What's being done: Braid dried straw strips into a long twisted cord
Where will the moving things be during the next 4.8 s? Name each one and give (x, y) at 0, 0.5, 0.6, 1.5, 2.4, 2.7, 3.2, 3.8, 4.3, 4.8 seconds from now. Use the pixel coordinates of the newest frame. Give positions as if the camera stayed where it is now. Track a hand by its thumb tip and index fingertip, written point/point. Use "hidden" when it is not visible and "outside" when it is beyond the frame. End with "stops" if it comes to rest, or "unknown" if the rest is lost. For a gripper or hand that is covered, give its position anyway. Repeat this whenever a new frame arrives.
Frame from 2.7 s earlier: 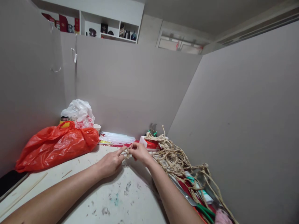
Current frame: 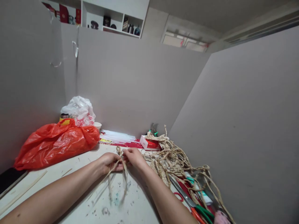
left hand: (122, 160)/(123, 160) (122, 159)/(120, 161) (123, 159)/(120, 161) (122, 162)/(118, 164) (117, 169)/(117, 168) (120, 199)/(119, 197) (121, 161)/(120, 165) (121, 163)/(118, 167) (119, 163)/(118, 166) (120, 162)/(116, 164)
right hand: (123, 149)/(124, 156) (117, 163)/(117, 164) (117, 164)/(118, 164) (119, 161)/(123, 164) (118, 161)/(123, 163) (119, 164)/(120, 165) (119, 163)/(122, 166) (121, 164)/(122, 170) (123, 165)/(124, 171) unknown

